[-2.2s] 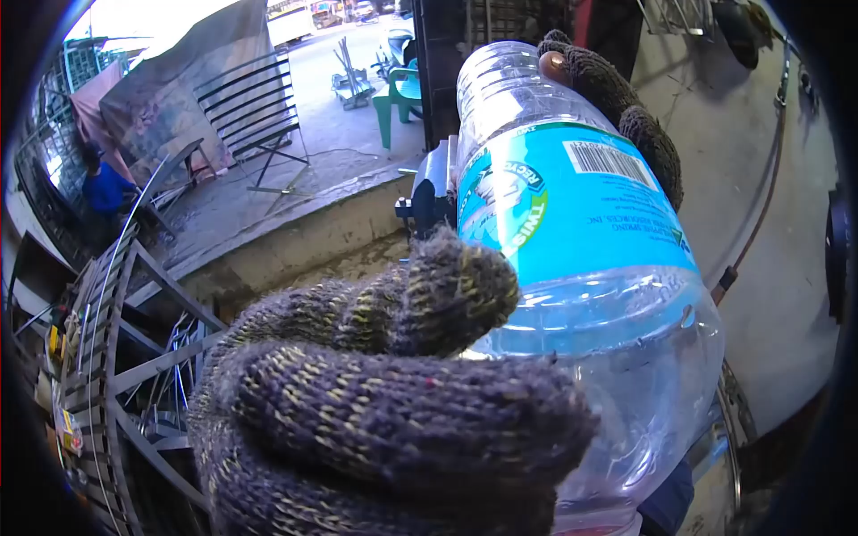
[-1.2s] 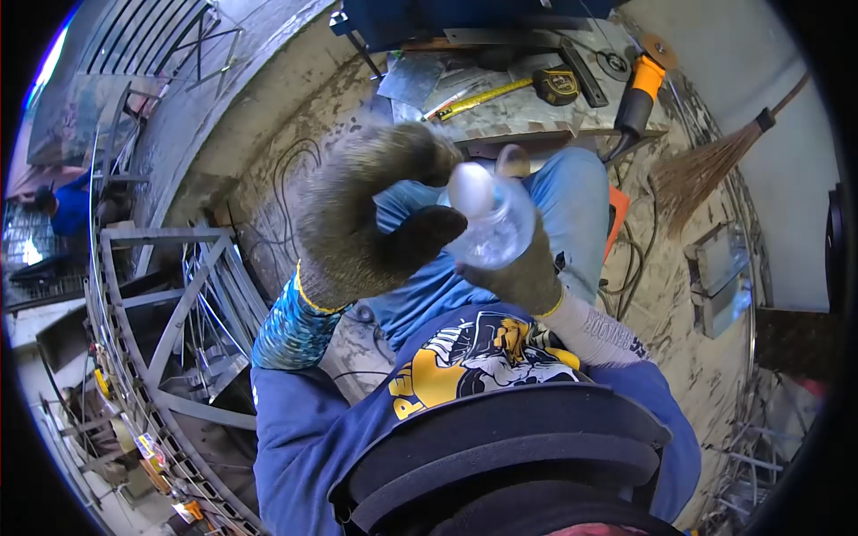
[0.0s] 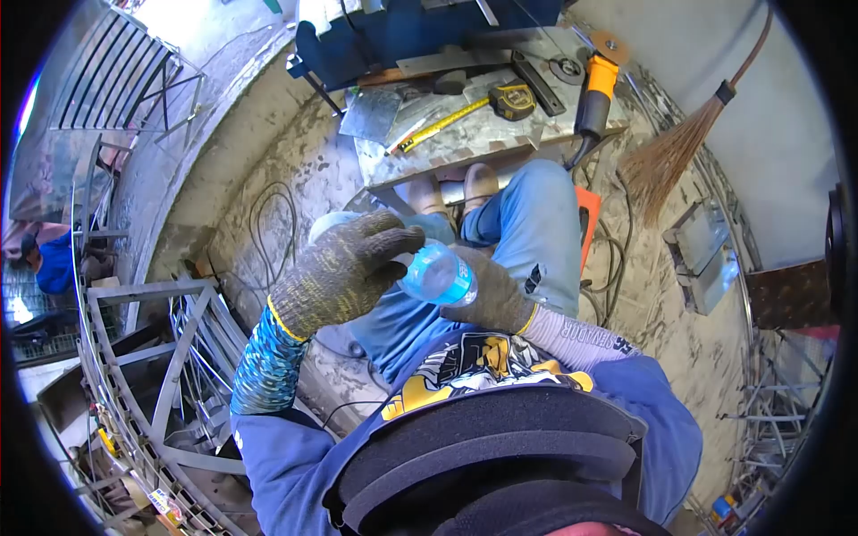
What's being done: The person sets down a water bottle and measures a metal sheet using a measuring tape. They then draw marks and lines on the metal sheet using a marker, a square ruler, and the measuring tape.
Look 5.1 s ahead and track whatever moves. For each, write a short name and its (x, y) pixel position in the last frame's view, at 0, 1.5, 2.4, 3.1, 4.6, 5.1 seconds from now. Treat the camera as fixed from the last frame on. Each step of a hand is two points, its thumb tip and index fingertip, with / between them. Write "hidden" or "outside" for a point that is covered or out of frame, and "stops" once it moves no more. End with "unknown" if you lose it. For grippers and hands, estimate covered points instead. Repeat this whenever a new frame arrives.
clear plastic water bottle with blue label: (437, 275) outside outside outside outside hidden
left hand: (403, 270)/(414, 236) (365, 203)/(357, 188) (353, 213)/(348, 202) outside (311, 407)/(369, 388) (224, 460)/(239, 428)
right hand: (446, 306)/(446, 262) outside (587, 143)/(587, 134) (541, 526)/(539, 521) (586, 324)/(573, 313) (565, 344)/(549, 336)

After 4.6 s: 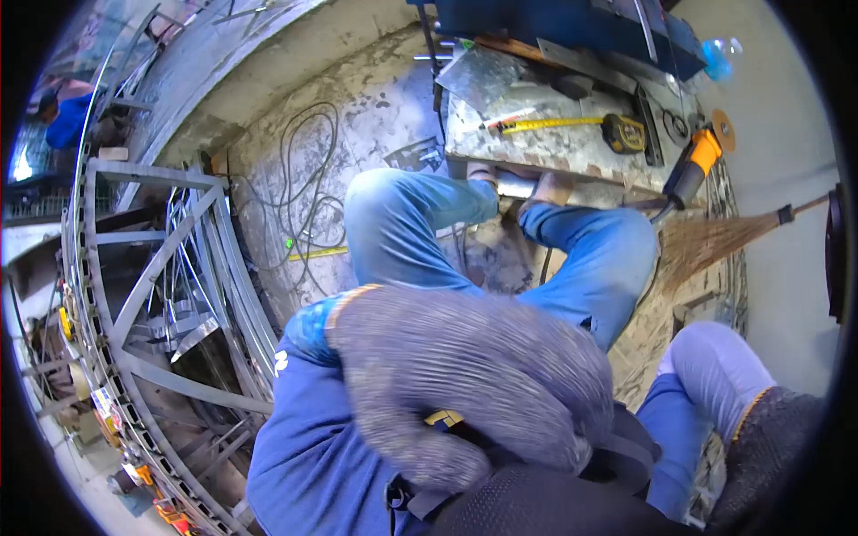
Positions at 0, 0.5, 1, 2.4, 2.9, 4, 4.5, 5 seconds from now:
square metal sheet: (479, 76) (479, 76) (479, 76) (454, 121) (507, 223) (550, 245) (560, 241) (542, 239)
yellow and black measuring tape: (621, 133) (621, 133) (621, 133) (623, 134) (621, 128) (602, 222) (601, 218) (603, 229)
left hand: (434, 500)/(506, 475) outside (301, 213)/(312, 106) (414, 110)/(407, 95) (482, 197)/(470, 163) (547, 227)/(561, 179) (546, 219)/(548, 163) (551, 197)/(559, 177)
right hand: (708, 446)/(713, 441) (688, 458)/(687, 452) (738, 331)/(735, 325) (625, 153)/(643, 120) (619, 147)/(631, 112) (618, 263)/(622, 233) (627, 256)/(627, 227) (633, 264)/(640, 243)

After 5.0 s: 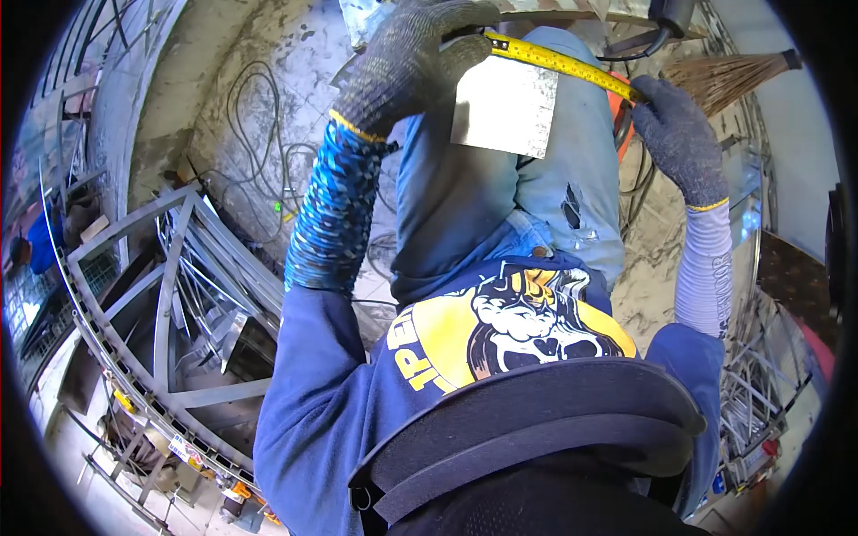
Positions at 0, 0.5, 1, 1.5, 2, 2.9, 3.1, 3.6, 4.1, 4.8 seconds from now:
square metal sheet: (505, 105) (510, 102) (505, 100) (482, 94) (477, 95) (451, 122) (450, 122) (421, 122) stops
yellow and black measuring tape: (587, 72) (577, 71) (575, 73) (509, 46) (482, 45) (461, 65) (457, 66) (429, 63) (425, 62) (414, 62)
left hand: (489, 45)/(491, 17) (478, 43)/(481, 23) (475, 50)/(471, 42) (422, 72)/(422, 52) (403, 80)/(405, 54) (391, 94)/(389, 71) (392, 98)/(388, 82) (367, 94)/(359, 75) (375, 104)/(339, 55) (367, 95)/(355, 58)
right hand: (641, 110)/(642, 83) (627, 101)/(620, 74) (626, 100)/(607, 70) (564, 43)/(541, 23) (515, 37)/(497, 19) (498, 63)/(479, 44) (496, 56)/(471, 38) (465, 66)/(446, 46) (483, 67)/(460, 57) (468, 61)/(450, 34)

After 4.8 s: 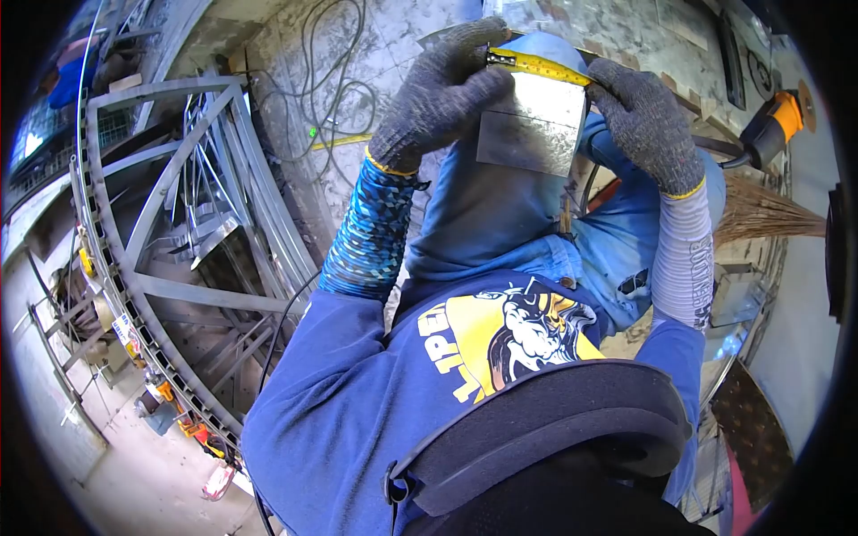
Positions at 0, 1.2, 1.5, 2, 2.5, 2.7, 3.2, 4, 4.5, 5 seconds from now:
left hand: (506, 77)/(505, 36) (497, 65)/(503, 44) (499, 60)/(505, 41) (509, 63)/(507, 49) (509, 64)/(505, 52) (510, 66)/(506, 52) (510, 63)/(506, 48) stops

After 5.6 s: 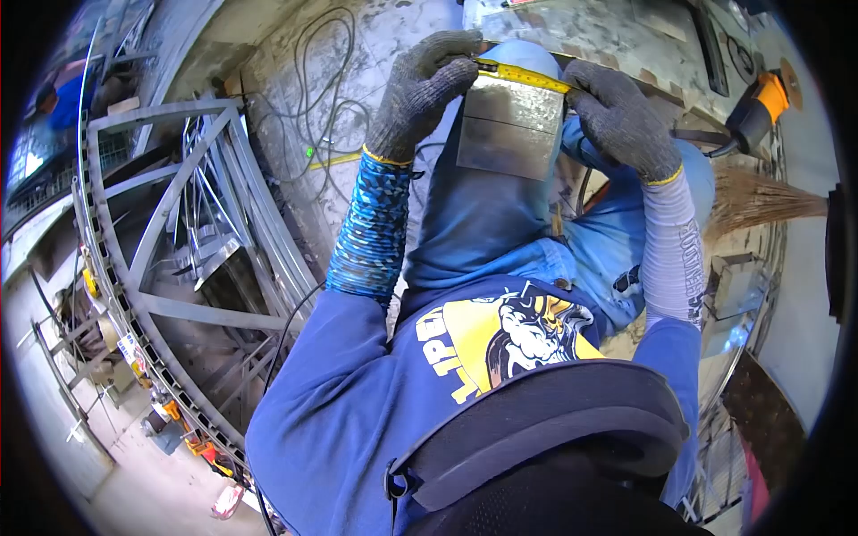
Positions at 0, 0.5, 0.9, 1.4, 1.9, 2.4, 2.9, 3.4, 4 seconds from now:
white and red marker: hidden outside hidden hidden hidden (468, 84) (440, 49) (447, 50) (450, 49)
left hand: (473, 62)/(483, 43) outside (555, 3)/outside unknown

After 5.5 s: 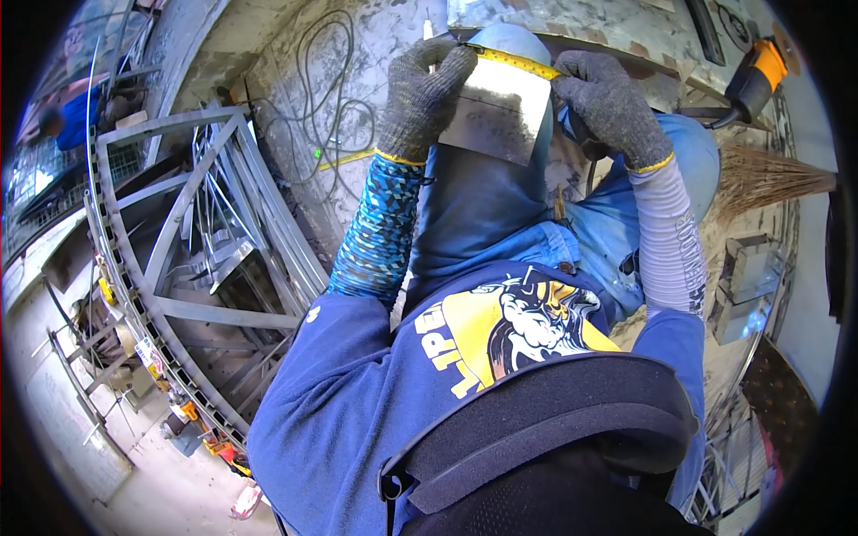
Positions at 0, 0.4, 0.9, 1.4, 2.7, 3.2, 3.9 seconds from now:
right hand: (558, 89)/(558, 84) (562, 86)/(560, 75) (563, 85)/(560, 74) (563, 78)/(560, 67) (563, 91)/(556, 75) (565, 99)/(559, 89) (565, 88)/(563, 81)

